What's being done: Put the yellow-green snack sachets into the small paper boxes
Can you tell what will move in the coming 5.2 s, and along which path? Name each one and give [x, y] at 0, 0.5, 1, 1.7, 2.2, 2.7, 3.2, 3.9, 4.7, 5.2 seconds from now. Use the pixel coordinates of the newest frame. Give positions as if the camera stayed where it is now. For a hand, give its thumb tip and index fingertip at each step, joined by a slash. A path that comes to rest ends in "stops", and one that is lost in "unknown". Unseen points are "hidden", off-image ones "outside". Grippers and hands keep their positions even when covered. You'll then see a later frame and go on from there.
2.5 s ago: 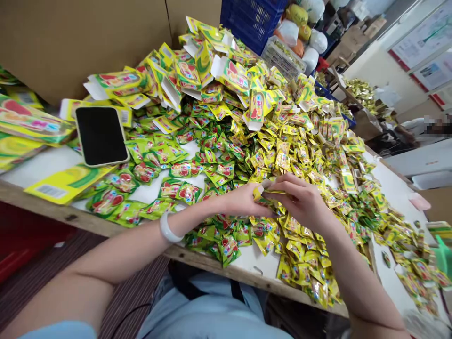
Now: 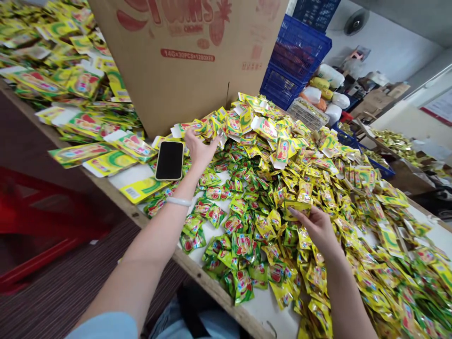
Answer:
yellow-green snack sachets: [297, 205] [306, 221] [287, 219] [288, 226] [295, 224] [339, 217] [309, 215] hidden hidden hidden
small yellow-green paper box: [210, 132] [261, 155] [278, 197] [282, 192] [274, 189] [276, 198] [282, 215] [293, 245] hidden hidden
small yellow-green paper box: hidden hidden hidden hidden [292, 201] [315, 198] stops
left hand: [221, 138]/[203, 125] [248, 151]/[253, 139] [279, 192]/[277, 169] [287, 202]/[282, 182] [283, 206]/[275, 168] [283, 201]/[283, 195] unknown
right hand: [290, 212]/[290, 211] [301, 229]/[297, 223] [282, 226]/[280, 224] [279, 231]/[278, 224] [285, 228]/[283, 223] [333, 220]/[334, 225] [299, 217]/[301, 213] [302, 257]/[294, 270] [302, 208]/[301, 213] [287, 206]/[287, 209]

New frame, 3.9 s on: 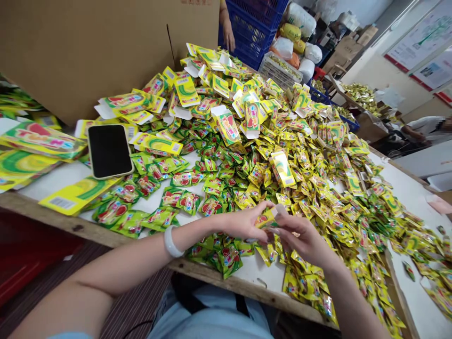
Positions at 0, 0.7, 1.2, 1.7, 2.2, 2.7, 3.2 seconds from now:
small yellow-green paper box: [282, 169] [282, 169] [282, 169] [283, 163] [252, 175] [259, 191] [257, 196]
yellow-green snack sachets: hidden hidden [257, 172] [284, 175] [282, 176] [280, 177] [281, 189]
left hand: [274, 243]/[282, 216] [217, 188]/[221, 182] [256, 167]/[257, 182] [255, 177]/[258, 169] [264, 185]/[262, 180] [271, 215]/[270, 205] [274, 211]/[279, 200]
right hand: [277, 227]/[273, 239] [277, 177]/[277, 183] [260, 180]/[261, 182] [284, 181]/[286, 181] [252, 217]/[240, 209] [280, 187]/[283, 180] [278, 199]/[283, 198]

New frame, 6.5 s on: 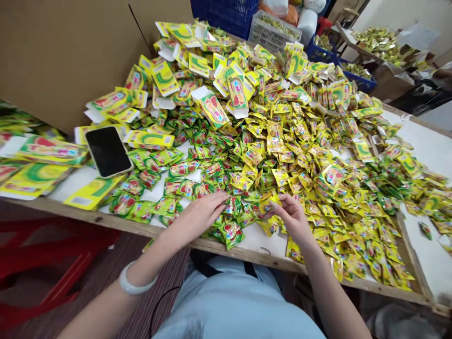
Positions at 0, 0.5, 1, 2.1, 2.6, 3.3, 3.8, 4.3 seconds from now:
yellow-green snack sachets: [270, 202] [261, 219] [275, 210] [296, 191] [308, 185] [275, 187] hidden hidden
small yellow-green paper box: [210, 105] [210, 105] [210, 105] [216, 104] [205, 106] [251, 196] [259, 219] [355, 192]
left hand: [225, 206]/[230, 200] [270, 226]/[263, 206] [280, 213]/[266, 199] [217, 112]/[197, 92] [220, 116]/[210, 105] [277, 210]/[270, 200] [279, 238]/[274, 221] [239, 193]/[245, 180]
right hand: [272, 205]/[273, 206] [269, 236]/[262, 225] [279, 220]/[275, 199] [297, 197]/[289, 200] [311, 187]/[300, 191] [280, 191]/[271, 191] [275, 221]/[266, 228] [279, 221]/[278, 209]

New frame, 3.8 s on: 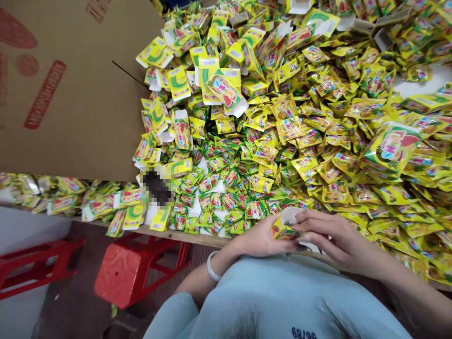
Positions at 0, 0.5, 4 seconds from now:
small yellow-green paper box: [286, 224] [440, 171] hidden
small yellow-green paper box: [182, 130] [182, 130] [288, 225]
left hand: [306, 254]/[303, 226] [262, 195]/[264, 180] [297, 251]/[294, 207]
right hand: [297, 236]/[289, 244] [312, 221]/[310, 205] [295, 209]/[287, 204]

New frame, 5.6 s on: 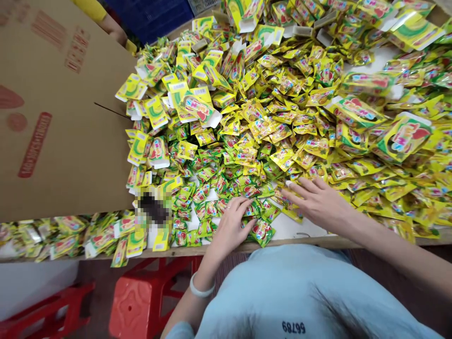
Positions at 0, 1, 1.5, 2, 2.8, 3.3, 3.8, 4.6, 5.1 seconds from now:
yellow-green snack sachets: hidden [254, 201] [251, 206] [265, 202] [275, 206] hidden hidden hidden hidden
small yellow-green paper box: hidden hidden [222, 190] [227, 194] [259, 214] [284, 221] [419, 130] stops
yellow-green snack sachets: hidden hidden hidden hidden hidden hidden [289, 207] [259, 195] [272, 189]
small yellow-green paper box: [159, 153] [159, 153] [159, 153] [159, 153] [159, 153] [159, 153] [159, 153] [159, 153] [187, 170]
right hand: [302, 198]/[288, 190] [258, 205]/[259, 204] [258, 221]/[251, 219] [267, 207]/[263, 205] [275, 206]/[266, 211] [296, 220]/[294, 227] [303, 213]/[287, 206] [258, 203]/[257, 192] [272, 199]/[271, 200]

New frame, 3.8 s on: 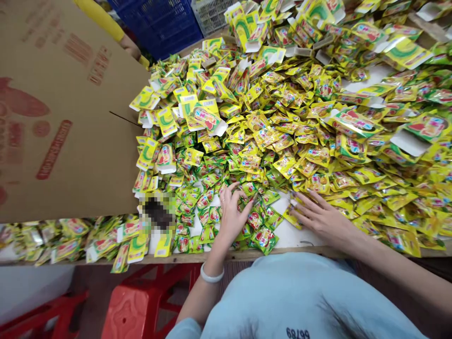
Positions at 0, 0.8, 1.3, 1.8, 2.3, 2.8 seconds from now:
yellow-green snack sachets: [293, 215] [263, 201] [276, 196] [270, 210] [288, 182] [274, 206]
small yellow-green paper box: [165, 158] [165, 158] [193, 175] [251, 210] [259, 207] [268, 219]
right hand: [306, 221]/[291, 213] [263, 208]/[262, 198] [276, 205]/[275, 207] [268, 221]/[260, 216] [287, 192]/[283, 186] [279, 220]/[270, 224]

